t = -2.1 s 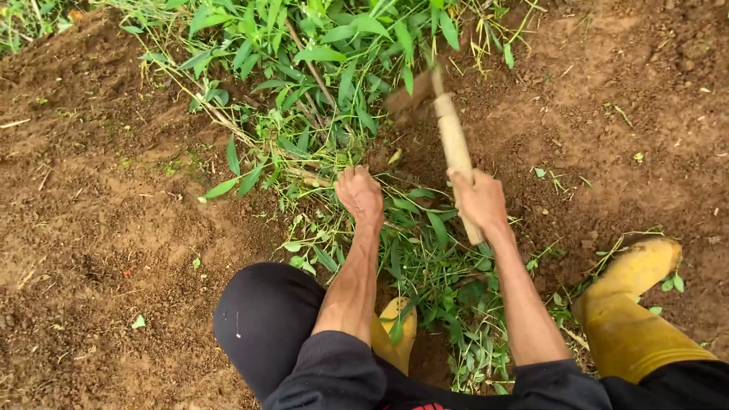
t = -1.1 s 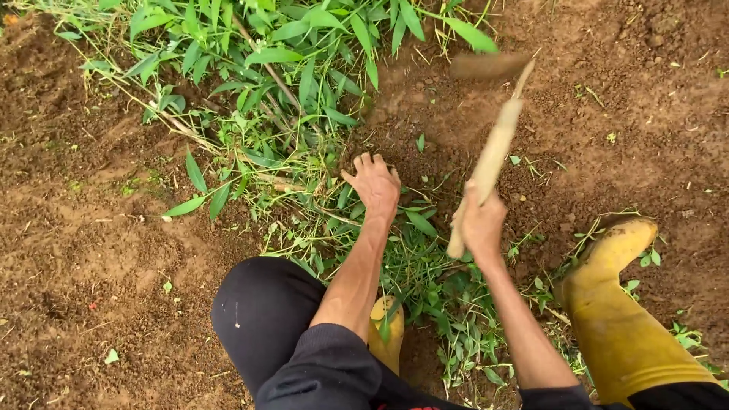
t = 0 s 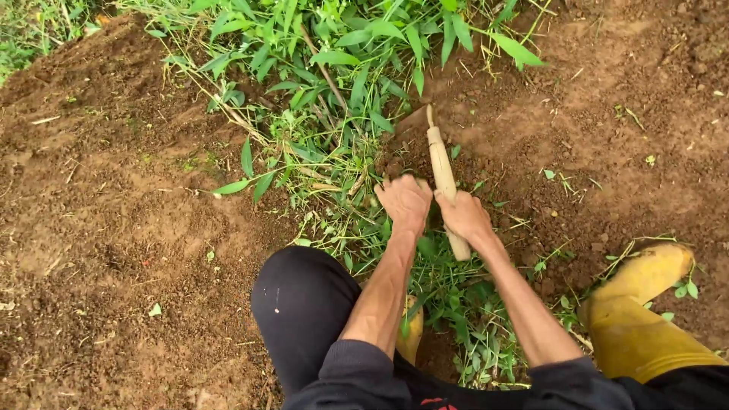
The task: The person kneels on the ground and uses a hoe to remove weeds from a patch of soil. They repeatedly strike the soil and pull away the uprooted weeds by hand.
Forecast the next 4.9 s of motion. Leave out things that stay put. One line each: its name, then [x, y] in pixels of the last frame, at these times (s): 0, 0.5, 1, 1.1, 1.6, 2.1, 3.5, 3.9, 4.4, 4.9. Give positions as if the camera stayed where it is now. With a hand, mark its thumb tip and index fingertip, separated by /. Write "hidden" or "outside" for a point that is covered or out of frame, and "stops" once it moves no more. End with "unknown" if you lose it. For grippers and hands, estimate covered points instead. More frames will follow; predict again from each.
hand hoe with wooden handle: [440, 162] [492, 117] [458, 200] [455, 202] [505, 111] [436, 159] [405, 134] [414, 163] [396, 95] [418, 170]
left hand: [420, 183]/[412, 188] [423, 195]/[405, 184] [407, 184]/[409, 190] [397, 156]/[389, 151] [415, 181]/[414, 177] [412, 199]/[406, 200] [371, 173]/[366, 165] [371, 172]/[368, 165] [383, 175]/[375, 169] [388, 170]/[382, 165]
right hand: [436, 202]/[443, 212] [482, 166]/[480, 174] [458, 231]/[463, 242] [456, 241]/[463, 248] [490, 159]/[483, 164] [441, 193]/[450, 199] [402, 169]/[417, 172] [415, 195]/[428, 204] [394, 144]/[404, 146] [419, 208]/[435, 216]

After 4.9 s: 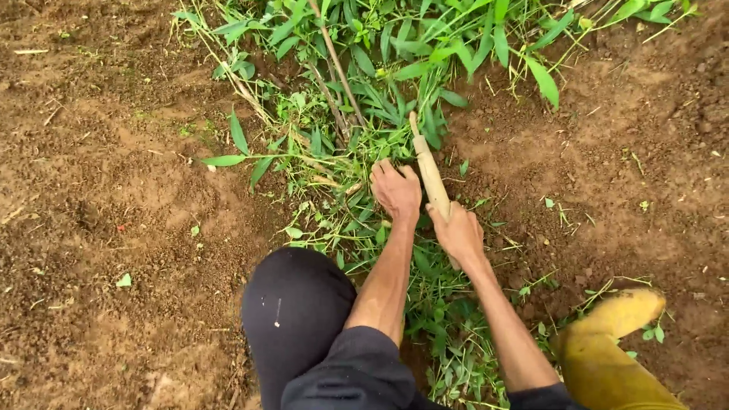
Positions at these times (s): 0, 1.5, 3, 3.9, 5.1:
hand hoe with wooden handle: [431, 174] [535, 128] [524, 140] [583, 123] [555, 40]
clump of leafy green weeds: [421, 46] [421, 46] [421, 46] outside outside
left hand: [398, 170]/[392, 163] [427, 127]/[404, 116] [587, 101]/[576, 99] [520, 19]/outside [455, 59]/[452, 68]
right hand: [427, 212]/[438, 223] [500, 166]/[490, 186] [495, 161]/[478, 170] [554, 154]/[546, 168] [518, 83]/[522, 97]

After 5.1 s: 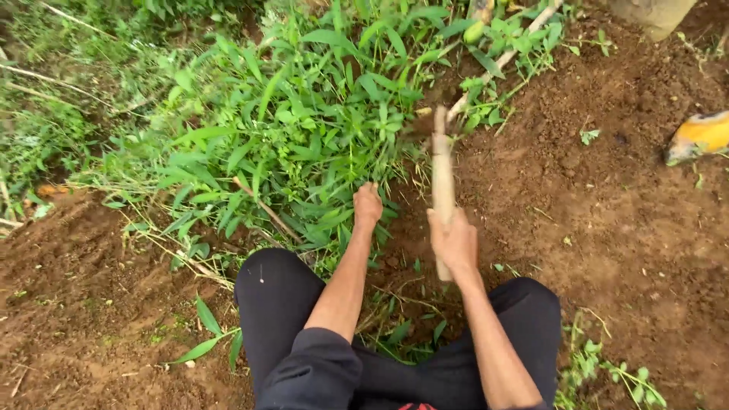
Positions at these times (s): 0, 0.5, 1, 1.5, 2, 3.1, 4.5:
hand hoe with wooden handle: [442, 177] [426, 180] [428, 183] [505, 153] [427, 188] stops
clump of leafy green weeds: [342, 125] [342, 125] [339, 126] [339, 133] [338, 128] [341, 131] [340, 140]
left hand: [379, 189]/[380, 194] [372, 185]/[376, 189] [371, 188]/[375, 196] [369, 195]/[370, 193] [366, 190]/[369, 197] [366, 192]/[364, 192] [361, 198]/[370, 203]
right hand: [431, 213]/[440, 217] [409, 200]/[405, 211] [412, 206]/[411, 217] [468, 172]/[455, 177] [416, 209]/[408, 218] [406, 217]/[406, 226] [414, 211]/[412, 219]

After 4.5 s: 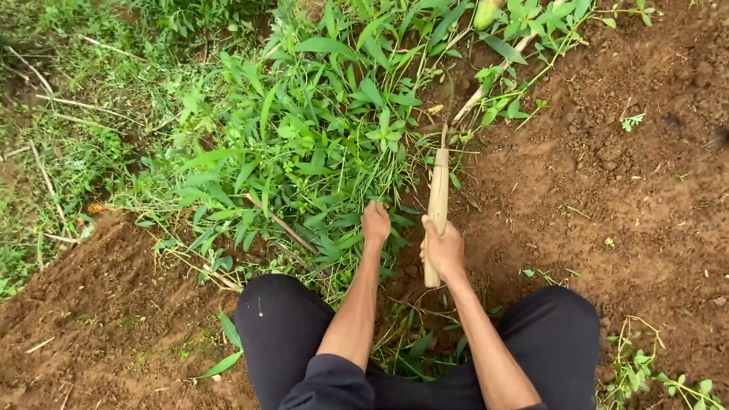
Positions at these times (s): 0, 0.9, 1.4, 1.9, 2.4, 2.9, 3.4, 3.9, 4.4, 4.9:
hand hoe with wooden handle: [439, 190] [465, 217] [590, 175] [426, 195] [421, 197] [419, 204] [535, 146] [423, 197] [427, 190] [506, 160]
left hand: [376, 204]/[386, 207] [382, 199]/[389, 204] [381, 192]/[377, 198] [380, 188]/[383, 191] [380, 189]/[387, 195] [376, 193]/[382, 197] [380, 194]/[384, 199] [376, 189]/[383, 196] [374, 194]/[382, 196] [375, 197]/[382, 199]
right hand: [427, 220]/[426, 228] [447, 244]/[443, 258] [532, 208]/[521, 214] [412, 220]/[411, 231] [406, 206]/[404, 221] [406, 223]/[413, 232] [507, 156]/[484, 166] [410, 210]/[408, 224] [413, 205]/[413, 218] [469, 172]/[455, 170]

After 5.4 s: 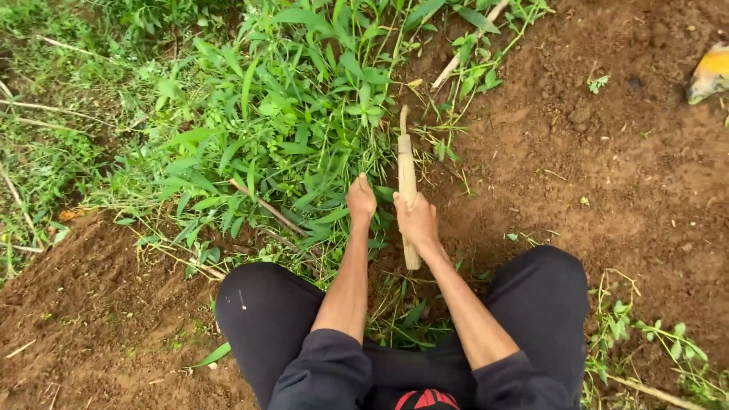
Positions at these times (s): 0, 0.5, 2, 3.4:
hand hoe with wooden handle: [407, 174] [484, 155] [410, 174] [398, 156]
left hand: [360, 176]/[368, 180] [358, 175]/[371, 187] [362, 181]/[366, 183] [369, 157]/[370, 171]
right hand: [395, 198]/[402, 208] [466, 182]/[457, 187] [443, 166]/[435, 170] [389, 155]/[381, 174]

